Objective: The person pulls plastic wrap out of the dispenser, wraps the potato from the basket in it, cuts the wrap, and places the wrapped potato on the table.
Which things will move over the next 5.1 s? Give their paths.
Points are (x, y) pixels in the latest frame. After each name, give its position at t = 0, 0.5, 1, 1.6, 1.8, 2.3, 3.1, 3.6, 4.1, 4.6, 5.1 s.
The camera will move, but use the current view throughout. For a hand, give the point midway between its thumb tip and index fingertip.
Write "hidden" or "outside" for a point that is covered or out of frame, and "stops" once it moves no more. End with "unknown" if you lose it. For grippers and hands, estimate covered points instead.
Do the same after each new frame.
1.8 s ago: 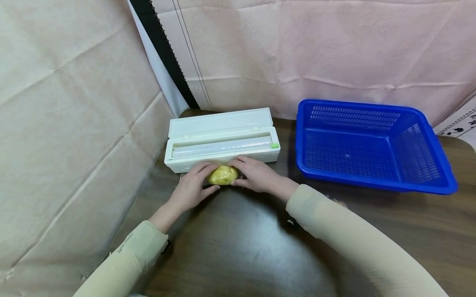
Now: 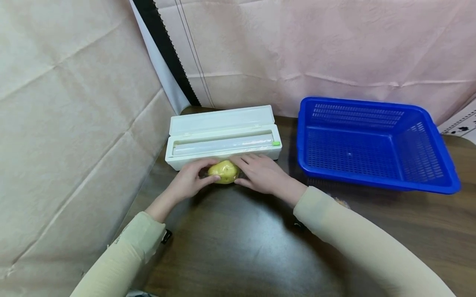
yellow potato: (223, 172) (223, 171) (223, 170) (224, 169) (223, 168) (221, 168) (219, 156) (216, 133) (212, 117) (211, 127) (220, 174)
sheet of clear plastic wrap: (223, 170) (223, 170) (223, 168) (224, 168) (223, 167) (221, 167) (218, 156) (216, 134) (212, 120) (212, 129) (220, 174)
left hand: (219, 171) (220, 170) (217, 167) (218, 170) (218, 170) (217, 170) (213, 158) (209, 134) (205, 119) (204, 130) (215, 177)
right hand: (230, 170) (226, 173) (226, 170) (225, 168) (225, 167) (226, 167) (224, 155) (221, 134) (218, 117) (219, 129) (225, 175)

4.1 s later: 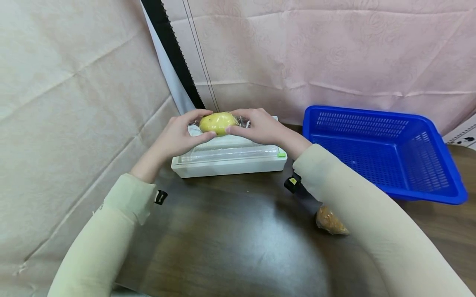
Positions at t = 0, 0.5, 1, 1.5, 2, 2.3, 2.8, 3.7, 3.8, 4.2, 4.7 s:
yellow potato: (219, 124) (218, 133) (225, 180) (227, 185) (228, 186) (228, 184) (229, 186) stops
sheet of clear plastic wrap: (219, 126) (218, 135) (225, 179) (227, 184) (228, 184) (229, 183) (230, 185) stops
left hand: (212, 126) (211, 136) (220, 182) (223, 188) (222, 187) (222, 187) (219, 185) (225, 171) (229, 169) (243, 155) (264, 149)
right hand: (225, 124) (226, 135) (230, 180) (233, 186) (233, 185) (234, 183) (236, 184) (240, 183) (241, 183) (251, 179) (271, 171)

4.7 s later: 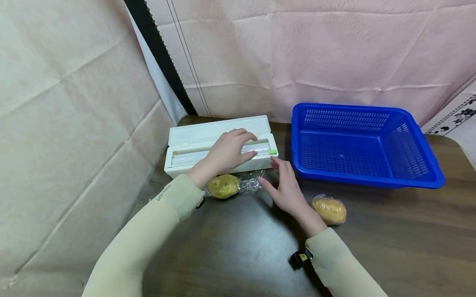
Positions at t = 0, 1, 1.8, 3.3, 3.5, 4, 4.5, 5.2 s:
small green cutter slider: (273, 152) (273, 152) (273, 152) (228, 157) (222, 158) (197, 160) (188, 161) (174, 163)
left hand: (255, 147) (271, 148) (267, 153) (225, 159) (218, 159) (194, 161) (184, 163) (168, 164)
right hand: (263, 168) (269, 150) stops

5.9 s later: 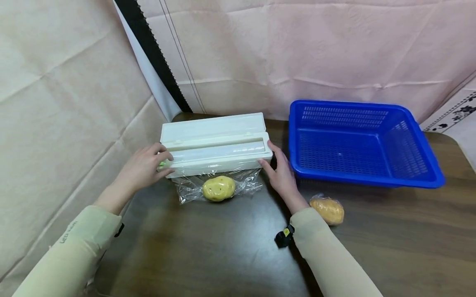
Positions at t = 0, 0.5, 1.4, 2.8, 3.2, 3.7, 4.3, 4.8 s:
left hand: (171, 166) (170, 168) (169, 172) (167, 193) (174, 196) (192, 186) (219, 187) (219, 187)
right hand: (263, 150) (263, 150) (258, 166) (261, 187) (257, 192) (254, 184) (233, 193) (232, 193)

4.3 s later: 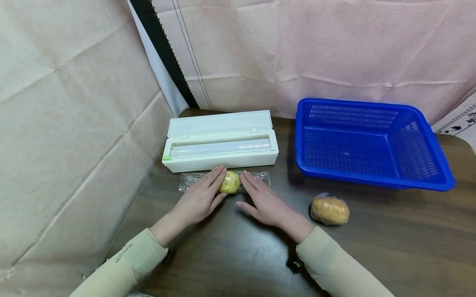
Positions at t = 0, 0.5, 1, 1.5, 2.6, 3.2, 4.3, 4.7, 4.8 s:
yellow potato: (228, 182) (227, 182) (229, 181) (247, 175) (273, 172) (274, 174) (279, 173) stops
sheet of clear plastic wrap: (228, 181) (226, 181) (229, 180) (247, 175) (272, 172) (274, 175) (279, 173) stops
left hand: (224, 183) (224, 182) (226, 182) (244, 177) (269, 174) (272, 176) (276, 174) stops
right hand: (238, 189) (237, 189) (240, 182) (262, 170) (290, 169) (292, 171) (294, 163) stops

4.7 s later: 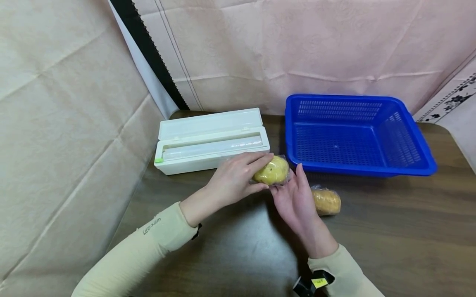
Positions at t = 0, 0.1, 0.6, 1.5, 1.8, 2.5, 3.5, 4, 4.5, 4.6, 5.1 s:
yellow potato: (272, 170) (273, 170) (273, 176) (274, 198) (273, 201) (271, 201) (268, 200) (269, 199) (272, 195) (272, 194) (270, 189)
sheet of clear plastic wrap: (272, 171) (273, 171) (273, 177) (272, 198) (271, 201) (269, 201) (261, 200) (266, 200) (269, 195) (270, 194) (270, 189)
left hand: (270, 172) (270, 173) (270, 178) (272, 199) (272, 201) (260, 198) unknown
right hand: (286, 160) (286, 160) (288, 166) (302, 189) (302, 191) (285, 194) (264, 201) (265, 201) (269, 196) (269, 195) (268, 190)

